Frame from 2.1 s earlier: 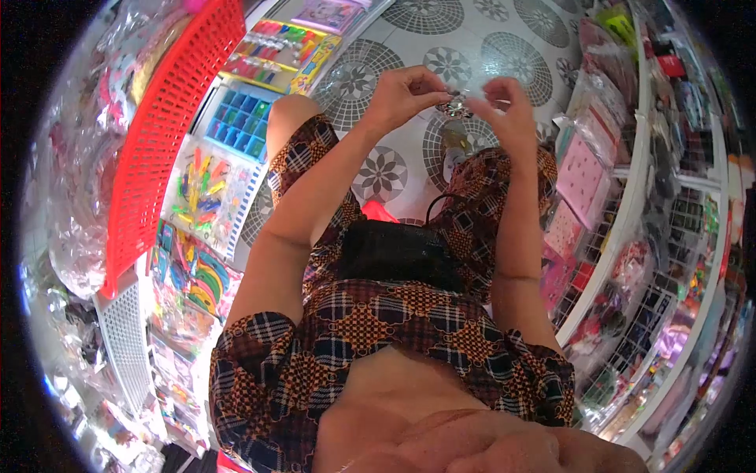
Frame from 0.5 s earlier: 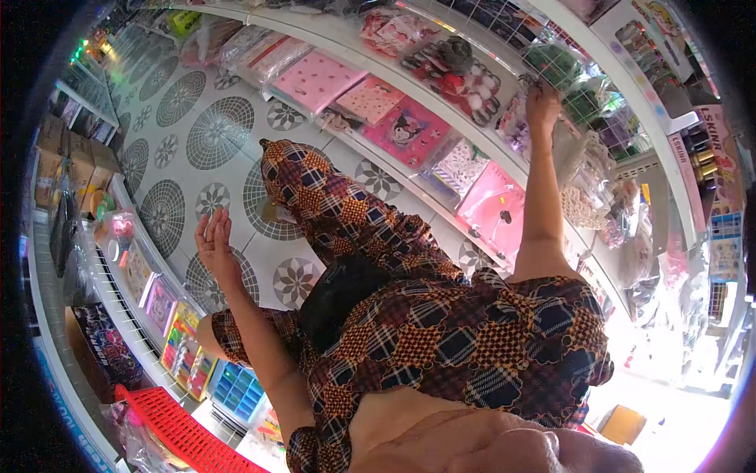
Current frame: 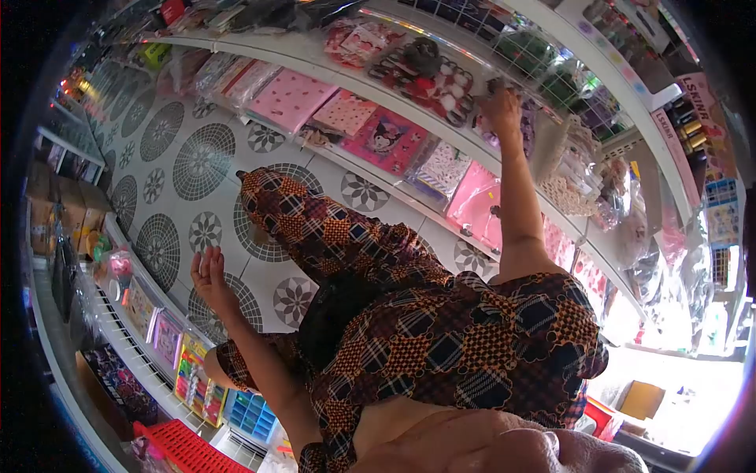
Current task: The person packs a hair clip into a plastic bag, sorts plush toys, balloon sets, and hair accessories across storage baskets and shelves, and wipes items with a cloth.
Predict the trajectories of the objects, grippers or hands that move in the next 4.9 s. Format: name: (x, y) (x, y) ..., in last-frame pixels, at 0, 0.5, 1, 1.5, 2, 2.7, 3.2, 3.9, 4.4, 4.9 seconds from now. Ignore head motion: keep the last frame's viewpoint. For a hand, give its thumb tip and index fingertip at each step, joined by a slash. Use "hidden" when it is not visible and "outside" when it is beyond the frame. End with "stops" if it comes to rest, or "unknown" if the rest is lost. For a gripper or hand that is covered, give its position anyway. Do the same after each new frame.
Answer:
gray cleaning cloth: (421, 56) (412, 55) (396, 72) (259, 55) (192, 431) (242, 439) (266, 443) (293, 466) hidden outside
left hand: (212, 260)/(200, 251) (208, 269)/(197, 263) (209, 278)/(200, 272) (203, 357)/(192, 352) outside outside outside outside outside outside
right hand: (483, 98)/(499, 83) (403, 53)/(420, 33) (400, 66)/(393, 57) (235, 60)/(227, 48) (192, 439)/(185, 436) (246, 451)/(239, 448) (267, 454)/(264, 454) outside unknown

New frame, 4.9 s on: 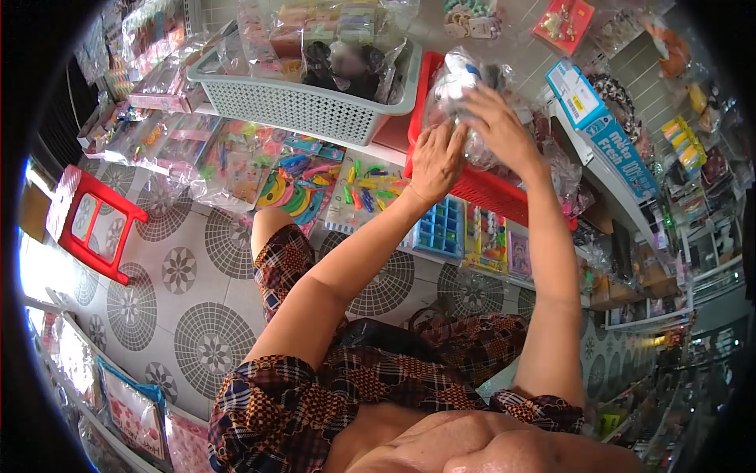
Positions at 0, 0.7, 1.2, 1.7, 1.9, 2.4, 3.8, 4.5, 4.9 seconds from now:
gray cleaning cloth: (472, 104) (450, 81) (409, 47) (402, 94) (407, 77) (392, 77) (473, 138) (375, 156) (488, 122)
clear bag of black scrunchies: (346, 65) (346, 65) (346, 65) (346, 65) (346, 65) (345, 70) (399, 143) (400, 128) (388, 134)
white plush toy in clear bag: (456, 89) (423, 103) stops
left hand: (457, 150)/(465, 121) (432, 173)/(452, 144) (369, 125)/(346, 94) (358, 129)/(340, 96) (354, 133)/(339, 100) (363, 139)/(349, 107) (304, 175)/(365, 156) (372, 167)/(394, 155) (368, 162)/(388, 150)
right hand: (472, 119)/(461, 101) (473, 104)/(450, 86) (429, 49)/(407, 36) (417, 94)/(408, 89) (391, 73)/(402, 72) (379, 78)/(380, 78) (465, 119)/(456, 119) (380, 199)/(360, 189) (506, 133)/(477, 100)

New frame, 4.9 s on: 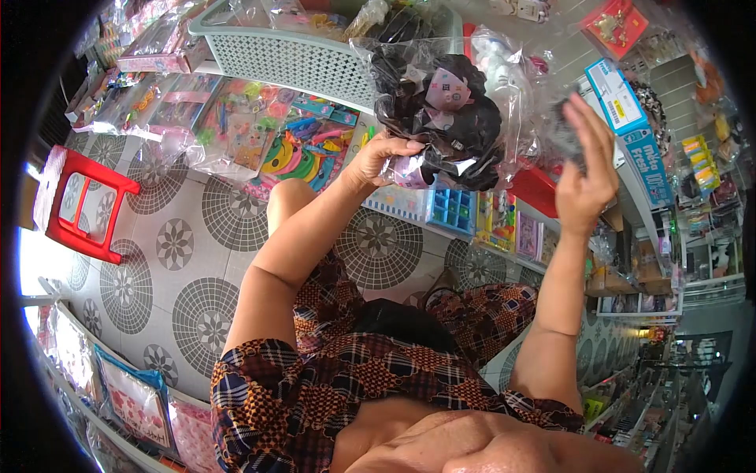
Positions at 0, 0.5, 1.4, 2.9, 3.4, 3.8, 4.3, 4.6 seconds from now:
gray cleaning cloth: (567, 132) (572, 164) (514, 129) (406, 22) (422, 19) (601, 99) (494, 244) (499, 238)
clear bag of black scrunchies: (441, 116) (428, 120) (448, 133) (395, 38) (399, 35) (414, 29) stops
left hand: (414, 146)/(436, 133) (382, 160)/(402, 142) (381, 122)/(423, 121) (395, 101)/(404, 144) (392, 104)/(405, 142) (419, 130)/(417, 149) (520, 242)/(532, 234) (600, 211)/(617, 193)
right hand: (579, 146)/(565, 108) (577, 165)/(579, 144) (502, 132)/(492, 132) (408, 22)/(406, 17) (423, 21)/(421, 14) (602, 94)/(588, 73) (491, 250)/(490, 238) (500, 243)/(505, 235)

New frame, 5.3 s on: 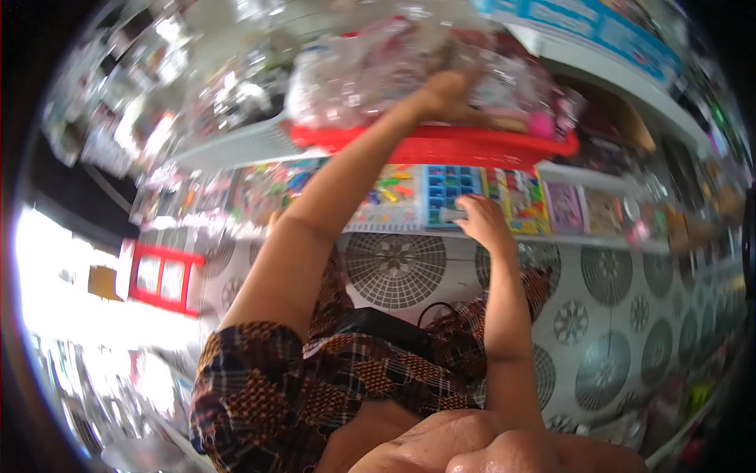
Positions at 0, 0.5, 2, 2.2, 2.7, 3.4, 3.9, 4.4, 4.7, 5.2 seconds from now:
gray cleaning cloth: (452, 214) (438, 218) (448, 226) (444, 227) (444, 216) (444, 217) (441, 213) (457, 206) (503, 135) (455, 194)
bag of pink plush headbands: (378, 41) (378, 41) (378, 41) (392, 26) (396, 33) (369, 15) outside (294, 71) (341, 159) (322, 184)
left hand: (486, 124)/(479, 74) (428, 119)/(432, 60) (395, 87)/(375, 77) (396, 33)/(379, 48) (400, 38)/(369, 29) (349, 4)/(325, 9) (255, 1)/outside (217, 96)/(223, 80) (291, 154)/(290, 132) (276, 182)/(288, 167)
right hand: (458, 219)/(464, 206) (441, 224)/(445, 208) (453, 233)/(458, 220) (452, 232)/(455, 216) (450, 221)/(451, 204) (451, 223)/(453, 207) (445, 219)/(448, 203) (457, 203)/(458, 185) (507, 172)/(543, 117) (465, 222)/(444, 192)

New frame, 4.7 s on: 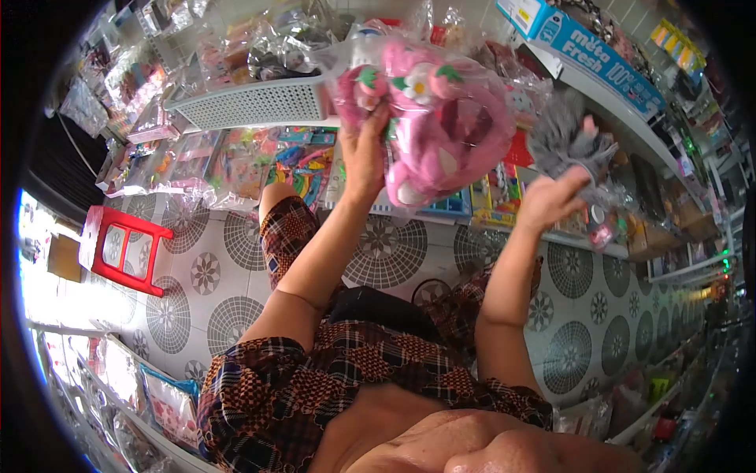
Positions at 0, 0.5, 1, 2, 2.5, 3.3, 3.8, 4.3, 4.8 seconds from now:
gray cleaning cloth: (569, 136) (517, 170) (474, 171) (505, 189) (506, 187) (499, 187) (505, 192) (506, 197) (520, 215)
bag of pink plush headbands: (431, 124) (385, 144) (397, 210) outside (428, 0) (424, 15) (454, 19) stops
left hand: (380, 108)/(377, 90) (329, 137)/(340, 125) (364, 177)/(381, 161) outside outside (461, 43)/(444, 17) (467, 26)/(455, 11) (439, 66)/(417, 66) (435, 71)/(415, 66)
right hand: (572, 158)/(591, 132) (518, 191)/(513, 166) (482, 174)/(463, 150) (530, 172)/(518, 158) (532, 170)/(519, 157) (522, 167)/(509, 157) (528, 173)/(516, 161) (529, 178)/(518, 168) (546, 196)/(533, 185)

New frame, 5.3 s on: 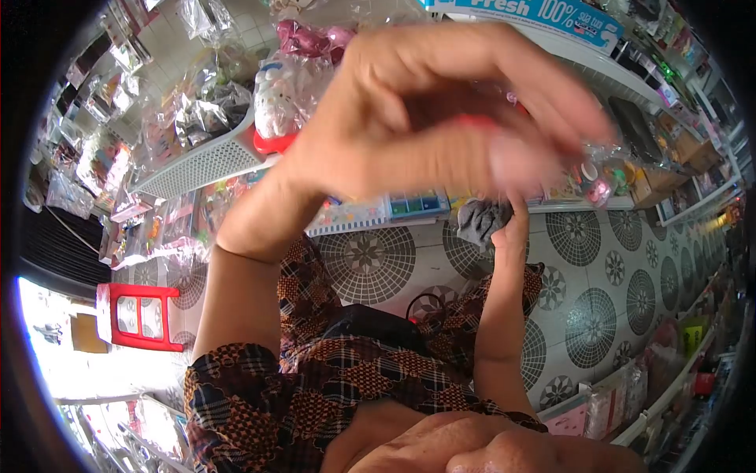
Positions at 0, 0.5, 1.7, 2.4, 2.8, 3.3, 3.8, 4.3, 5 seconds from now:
gray cleaning cloth: (482, 220) hidden (472, 200) (501, 212) (514, 222) (523, 232) (517, 240) (517, 241) (502, 229)
blue compartment box: (416, 203) (416, 203) (416, 203) (416, 203) (416, 203) (416, 203) (410, 186) (413, 178) (393, 184)
left hand: (519, 162)/(568, 116) (372, 462)/outside (197, 457)/(185, 467) (216, 448)/(205, 458) (219, 427)/(206, 437) (396, 214)/(398, 208) (402, 210)/(403, 218) (410, 206)/(401, 203) (374, 211)/(374, 206)
right hand: (513, 184)/(500, 172) (505, 179)/(494, 168) (494, 169)/(483, 161) (529, 185)/(519, 175) (542, 199)/(532, 187) (550, 213)/(539, 201) (542, 222)/(530, 214) (543, 225)/(531, 217) (528, 206)/(518, 196)

